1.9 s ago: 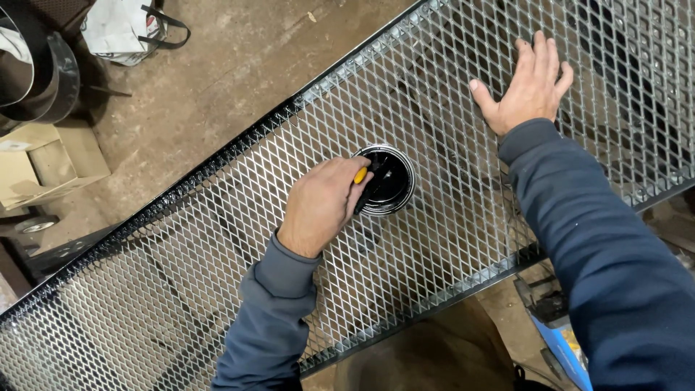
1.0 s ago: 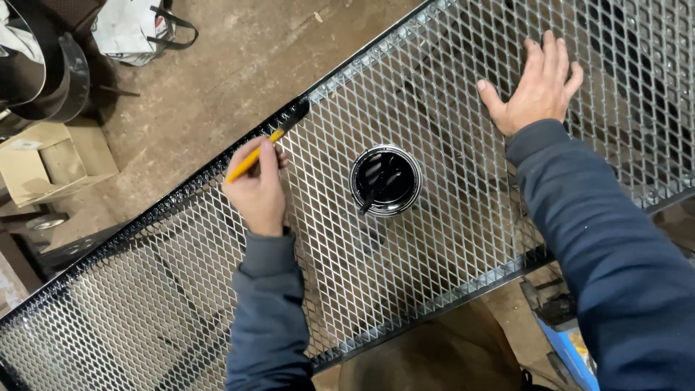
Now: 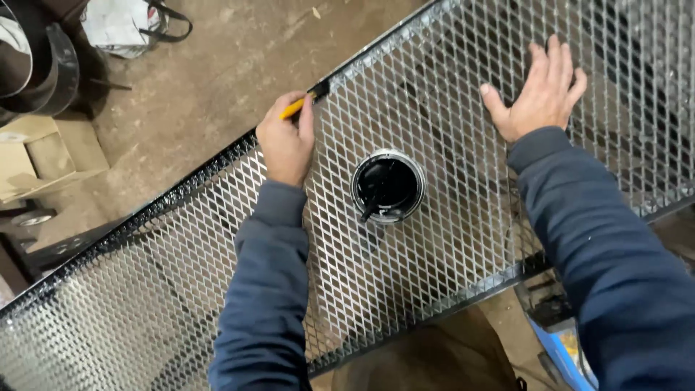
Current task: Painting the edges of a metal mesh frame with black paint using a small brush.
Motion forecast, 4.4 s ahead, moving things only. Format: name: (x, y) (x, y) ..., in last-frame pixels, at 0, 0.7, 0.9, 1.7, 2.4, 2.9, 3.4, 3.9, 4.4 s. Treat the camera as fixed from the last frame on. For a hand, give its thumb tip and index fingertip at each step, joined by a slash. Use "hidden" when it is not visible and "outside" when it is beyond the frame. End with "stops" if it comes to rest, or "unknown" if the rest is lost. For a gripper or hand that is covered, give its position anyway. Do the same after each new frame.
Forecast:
yellow-handled paintbrush: (304, 101) (311, 97) (301, 103) (301, 119) (273, 156) (288, 154) (326, 131) (296, 145) (323, 121)
left hand: (307, 100)/(301, 95) (316, 95)/(311, 93) (302, 100)/(297, 101) (303, 119)/(299, 113) (275, 154)/(269, 150) (293, 153)/(285, 141) (332, 136)/(324, 119) (303, 148)/(293, 133) (328, 125)/(321, 111)
right hand: (486, 84)/(537, 45) (490, 87)/(540, 47) (490, 87)/(541, 46) (483, 96)/(536, 54) (486, 98)/(536, 53) (491, 98)/(543, 54) stops

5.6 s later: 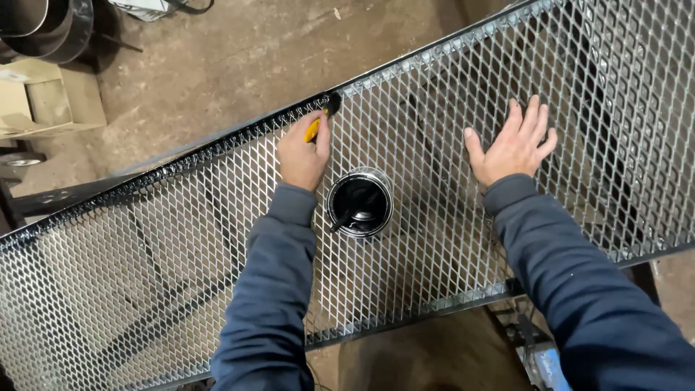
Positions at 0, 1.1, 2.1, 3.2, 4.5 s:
yellow-handled paintbrush: (320, 119) (329, 121) (356, 74) (360, 78) (280, 132)
left hand: (324, 120)/(320, 113) (334, 132)/(331, 112) (363, 80)/(352, 66) (364, 80)/(353, 71) (284, 123)/(280, 120)

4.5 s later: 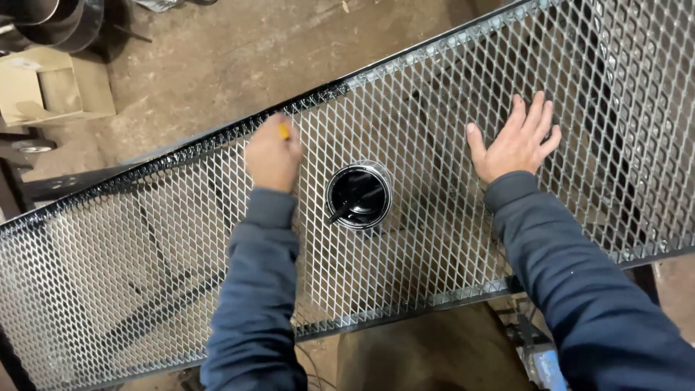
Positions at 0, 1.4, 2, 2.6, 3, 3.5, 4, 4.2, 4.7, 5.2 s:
yellow-handled paintbrush: (285, 128) (347, 192) (347, 186) (295, 203) (299, 171) (356, 101) (353, 105) (369, 95) (381, 83) (381, 78)
left hand: (288, 119)/(284, 116) (351, 202)/(349, 186) (350, 195)/(346, 179) (301, 205)/(298, 198) (256, 179)/(285, 175) (359, 103)/(356, 95) (360, 102)/(356, 95) (376, 97)/(373, 89) (392, 79)/(387, 73) (393, 76)/(388, 74)
right hand: (472, 126)/(520, 97) (472, 124)/(524, 95) (472, 123)/(524, 93) (476, 125)/(526, 95) (488, 128)/(539, 98) stops

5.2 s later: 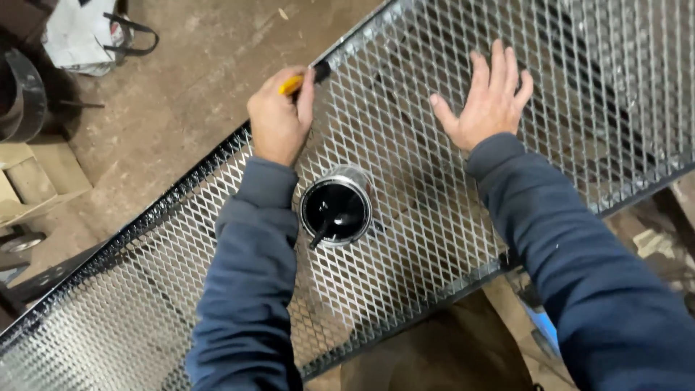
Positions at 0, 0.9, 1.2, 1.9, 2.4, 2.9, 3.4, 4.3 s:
yellow-handled paintbrush: (303, 80) (297, 92) (294, 102) (281, 107) (307, 84) (313, 68) (300, 68) (332, 59)
left hand: (313, 76)/(308, 74) (298, 90)/(294, 86) (298, 97)/(291, 94) (288, 100)/(282, 102) (315, 81)/(304, 82) (323, 71)/(310, 73) (307, 72)/(298, 68) (336, 64)/(326, 58)

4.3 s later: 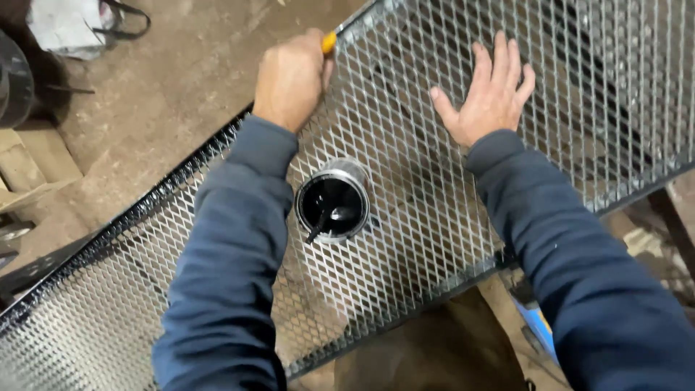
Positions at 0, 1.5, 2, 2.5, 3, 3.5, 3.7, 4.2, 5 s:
yellow-handled paintbrush: (324, 49) (272, 123) (258, 134) (249, 112) (296, 53) (227, 120) (218, 136) (152, 221) (254, 376)
open can of black paint: (332, 202) (332, 202) (332, 202) (332, 202) (332, 202) (332, 202) (332, 202) (332, 202) (321, 219)
left hand: (328, 54)/(318, 48) (267, 127)/(260, 111) (253, 136)/(245, 122) (248, 102)/(245, 102) (302, 39)/(301, 44) (230, 115)/(226, 111) (232, 137)/(223, 139) (155, 209)/(154, 205) (249, 386)/(248, 370)
right hand: (435, 87)/(480, 41) (434, 90)/(480, 42) (438, 87)/(484, 40) (439, 86)/(485, 37) (438, 86)/(484, 37) (439, 85)/(485, 36) (438, 86)/(484, 35) (427, 95)/(472, 46) (326, 242)/(332, 185)

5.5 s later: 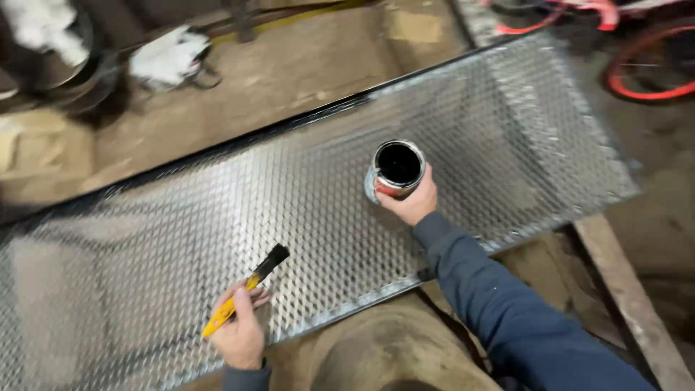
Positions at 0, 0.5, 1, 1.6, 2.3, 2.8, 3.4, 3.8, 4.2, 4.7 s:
yellow-handled paintbrush: (247, 289) (268, 277) (310, 254) (441, 160) (518, 116) (515, 118) (511, 118) (428, 153) (344, 117) (340, 112)
open can of black paint: (395, 171) (506, 164) (504, 181) (486, 155) stops
left hand: (242, 292)/(243, 283) (260, 277)/(262, 268) (294, 265)/(301, 249) (428, 166)/(420, 156) (523, 123)/(516, 113) (520, 123)/(510, 115) (516, 125)/(508, 116) (409, 158)/(414, 155) (344, 115)/(340, 113) (344, 106)/(340, 106)
right hand: (380, 193)/(413, 159) (476, 185)/(530, 159) (478, 196)/(526, 173) (479, 213)/(494, 191) (487, 236)/(491, 222) (485, 239)/(490, 224) (484, 239)/(490, 225) (478, 239)/(482, 223) (483, 251)/(491, 228) (480, 260)/(495, 231)

